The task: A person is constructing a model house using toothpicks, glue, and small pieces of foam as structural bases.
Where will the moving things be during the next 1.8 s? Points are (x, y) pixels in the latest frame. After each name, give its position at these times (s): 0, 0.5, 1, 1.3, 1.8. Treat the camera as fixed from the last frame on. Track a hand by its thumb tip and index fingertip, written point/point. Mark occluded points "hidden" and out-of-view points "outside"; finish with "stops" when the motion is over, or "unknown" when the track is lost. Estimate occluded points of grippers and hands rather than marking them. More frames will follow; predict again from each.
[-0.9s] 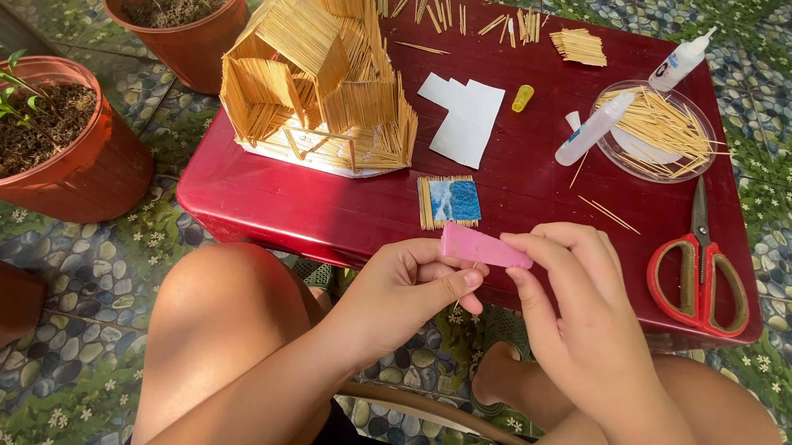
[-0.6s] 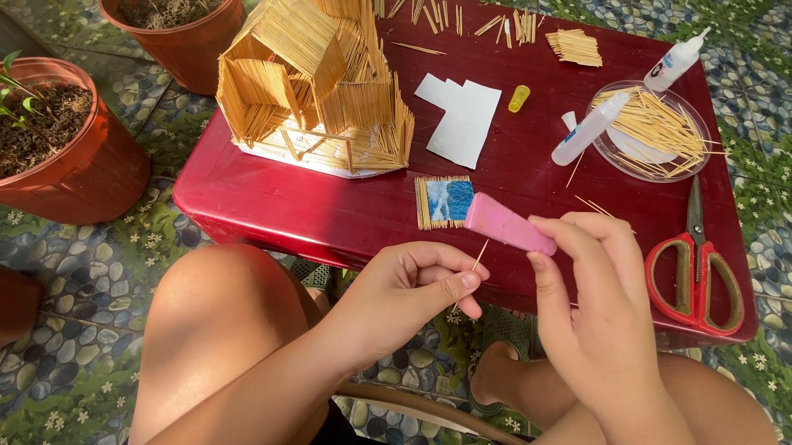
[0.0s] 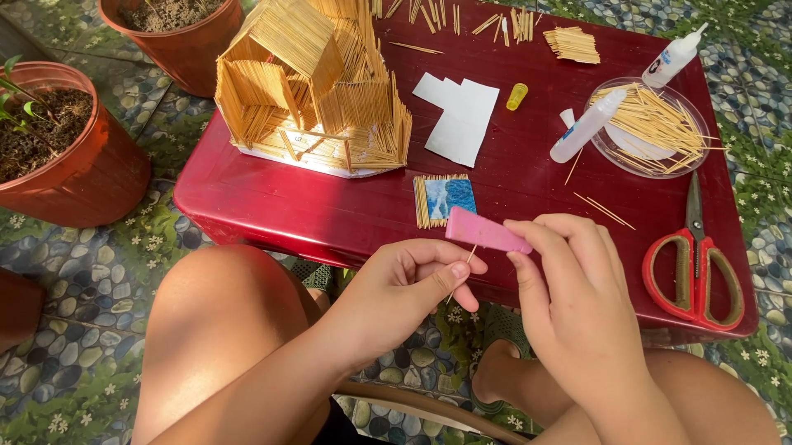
pink wedge-shaped piece: (486, 231) (508, 215) (506, 221) (492, 225) (491, 226)
left hand: (470, 267)/(488, 270) (468, 262)/(487, 267) (469, 263)/(480, 268) (471, 266)/(476, 270) (473, 268)/(471, 271)
right hand: (522, 256)/(516, 221) (536, 248)/(534, 214) (532, 255)/(529, 218) (522, 256)/(517, 221) (519, 259)/(514, 221)

